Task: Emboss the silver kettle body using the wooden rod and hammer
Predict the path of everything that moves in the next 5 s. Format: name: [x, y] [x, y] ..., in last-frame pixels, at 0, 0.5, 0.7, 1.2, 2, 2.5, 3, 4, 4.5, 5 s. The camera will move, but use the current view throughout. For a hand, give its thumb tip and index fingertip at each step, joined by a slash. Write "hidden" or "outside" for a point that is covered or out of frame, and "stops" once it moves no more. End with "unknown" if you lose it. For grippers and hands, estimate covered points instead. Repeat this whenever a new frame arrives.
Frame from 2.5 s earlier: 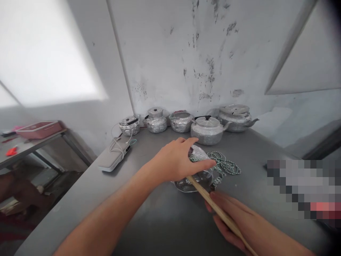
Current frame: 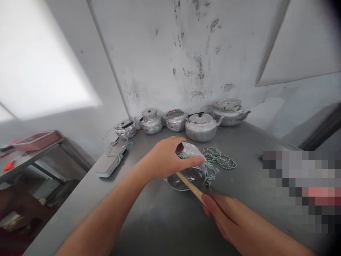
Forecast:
right hand: [203, 194]/[207, 218] [200, 194]/[198, 207] [202, 193]/[197, 207] [202, 193]/[202, 213] [203, 193]/[198, 205] [207, 198]/[201, 208] [203, 193]/[201, 211] [205, 192]/[201, 209] [205, 191]/[204, 212] [207, 191]/[206, 214]

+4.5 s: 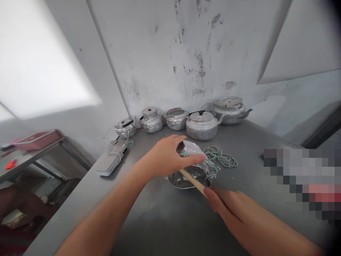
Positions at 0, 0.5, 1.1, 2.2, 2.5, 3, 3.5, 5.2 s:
dented lidless silver kettle: [187, 165] [187, 165] [188, 164] [186, 165] [188, 165] [188, 165] [188, 165] [166, 153]
wooden-handled hammer: [199, 186] [199, 186] [196, 188] [197, 186] [199, 186] [199, 185] [199, 184] [226, 161]
left hand: [206, 157]/[187, 137] [206, 157]/[187, 137] [206, 157]/[187, 137] [206, 157]/[187, 137] [205, 157]/[187, 137] [205, 157]/[187, 137] [206, 157]/[187, 137] [164, 132]/[167, 133]
right hand: [206, 190]/[205, 210] [208, 190]/[206, 212] [204, 192]/[203, 211] [203, 189]/[203, 206] [204, 192]/[201, 204] [206, 187]/[201, 205] [201, 197]/[204, 202] [225, 170]/[244, 190]

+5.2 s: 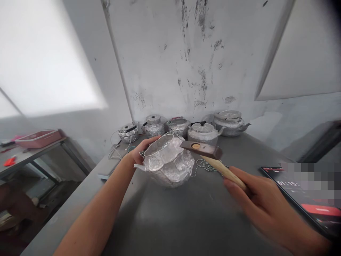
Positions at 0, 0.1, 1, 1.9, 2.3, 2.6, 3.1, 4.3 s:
dented lidless silver kettle: [168, 161] [168, 158] [167, 160] [179, 175] stops
wooden-handled hammer: [226, 173] [231, 176] hidden [199, 195] [197, 200] [196, 199] [198, 198] [197, 200]
left hand: [168, 141]/[170, 141] [168, 142]/[170, 141] [160, 135]/[163, 149] [195, 169]/[187, 150] [199, 173]/[192, 153] stops

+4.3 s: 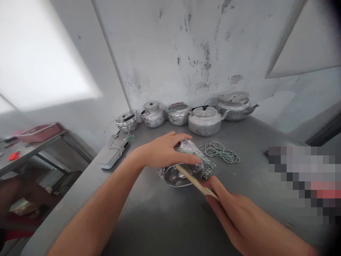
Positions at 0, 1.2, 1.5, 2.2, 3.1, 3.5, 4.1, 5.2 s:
wooden-handled hammer: [199, 186] [198, 186] [197, 186] [197, 187] [197, 191] [196, 190] [199, 193] [200, 195]
left hand: [203, 159]/[193, 137] [202, 159]/[194, 137] [203, 158]/[193, 137] [203, 158]/[193, 136] [204, 157]/[188, 136] [209, 155]/[189, 135] [209, 160]/[192, 136] [207, 147]/[187, 145]
right hand: [212, 201]/[201, 185] [210, 197]/[197, 186] [208, 196]/[196, 187] [211, 197]/[201, 190] [206, 198]/[202, 212] [211, 198]/[207, 220] [206, 201]/[204, 226] [195, 211]/[200, 228]

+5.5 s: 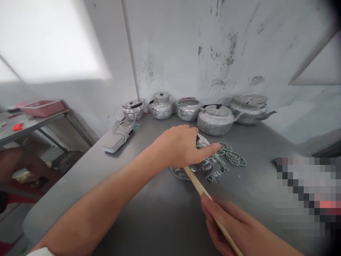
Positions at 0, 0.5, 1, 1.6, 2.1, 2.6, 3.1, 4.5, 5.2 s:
wooden-handled hammer: [203, 193] [200, 192] [203, 190] [203, 190] [204, 186] [203, 188] [207, 187] [206, 185] [203, 185]
left hand: [223, 146]/[197, 142] [221, 146]/[198, 142] [222, 146]/[198, 141] [222, 146]/[198, 141] [223, 146]/[198, 142] [220, 146]/[198, 133] [221, 146]/[198, 133] [222, 145]/[199, 140] [222, 145]/[199, 138]
right hand: [201, 198]/[210, 237] [201, 196]/[210, 233] [204, 193]/[205, 221] [203, 195]/[205, 221] [211, 197]/[205, 200] [218, 203]/[197, 170] [218, 200]/[205, 164] [216, 203]/[203, 172] [217, 203]/[203, 172]

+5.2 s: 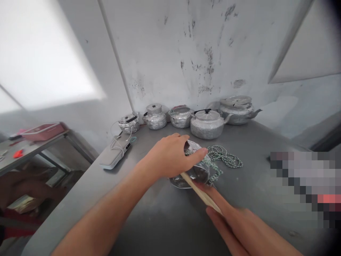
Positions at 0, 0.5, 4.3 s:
right hand: [216, 210]/[198, 178] [216, 205]/[197, 178] [219, 215]/[206, 195]

